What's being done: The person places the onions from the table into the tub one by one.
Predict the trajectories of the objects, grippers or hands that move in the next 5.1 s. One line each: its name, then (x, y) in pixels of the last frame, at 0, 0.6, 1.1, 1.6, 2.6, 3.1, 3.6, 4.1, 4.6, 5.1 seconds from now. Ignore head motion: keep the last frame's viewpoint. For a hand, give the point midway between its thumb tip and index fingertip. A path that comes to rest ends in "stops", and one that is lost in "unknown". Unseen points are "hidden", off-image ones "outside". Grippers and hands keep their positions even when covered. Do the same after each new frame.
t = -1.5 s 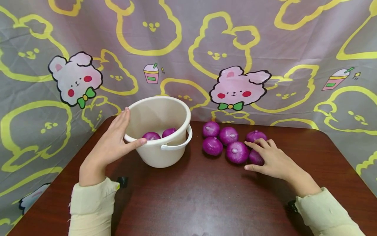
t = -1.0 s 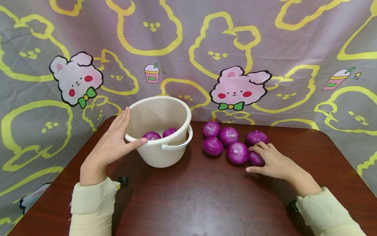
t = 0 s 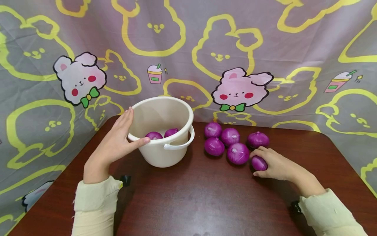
purple onion: (260, 163) (261, 161) (262, 156) (262, 151) (257, 140) (254, 133) (248, 132) (244, 129) (236, 122) (227, 117)
right hand: (251, 168) (252, 165) (254, 158) (253, 152) (248, 139) (244, 132) (238, 130) (235, 126) (227, 119) (217, 114)

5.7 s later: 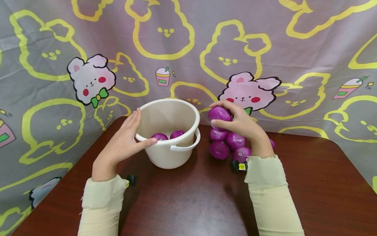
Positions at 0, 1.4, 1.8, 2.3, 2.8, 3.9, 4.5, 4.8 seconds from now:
purple onion: (220, 117) (183, 114) (180, 117) hidden hidden hidden hidden hidden
right hand: (212, 115) (174, 110) (171, 115) (175, 117) (185, 120) unknown

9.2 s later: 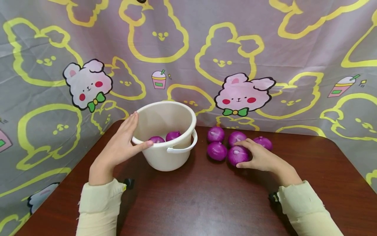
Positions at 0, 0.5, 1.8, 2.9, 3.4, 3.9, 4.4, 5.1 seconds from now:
purple onion: (239, 156) (238, 154) (234, 142) (232, 134) (227, 131) (218, 129) (209, 123) (192, 118)
right hand: (234, 155) (234, 153) (232, 141) (231, 131) (226, 129) (216, 126) (208, 121) (190, 116)

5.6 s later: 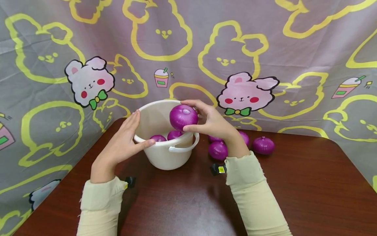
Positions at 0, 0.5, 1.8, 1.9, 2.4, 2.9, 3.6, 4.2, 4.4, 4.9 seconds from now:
purple onion: (184, 118) (175, 119) hidden hidden hidden hidden hidden hidden hidden hidden
right hand: (182, 116) (174, 118) (199, 115) (202, 116) (211, 122) (213, 132) (212, 142) (211, 151) (210, 156) (211, 161)

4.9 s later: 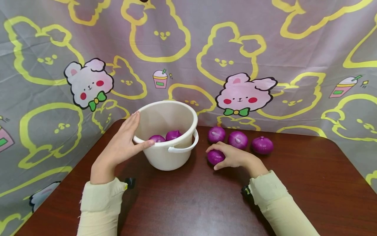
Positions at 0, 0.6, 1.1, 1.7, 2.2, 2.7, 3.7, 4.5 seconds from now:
purple onion: (216, 157) (217, 156) (215, 150) (216, 138) (217, 134) (217, 132) (218, 132) (198, 134)
right hand: (210, 161) (210, 159) (208, 151) (208, 137) (209, 132) (210, 130) (211, 129) (189, 133)

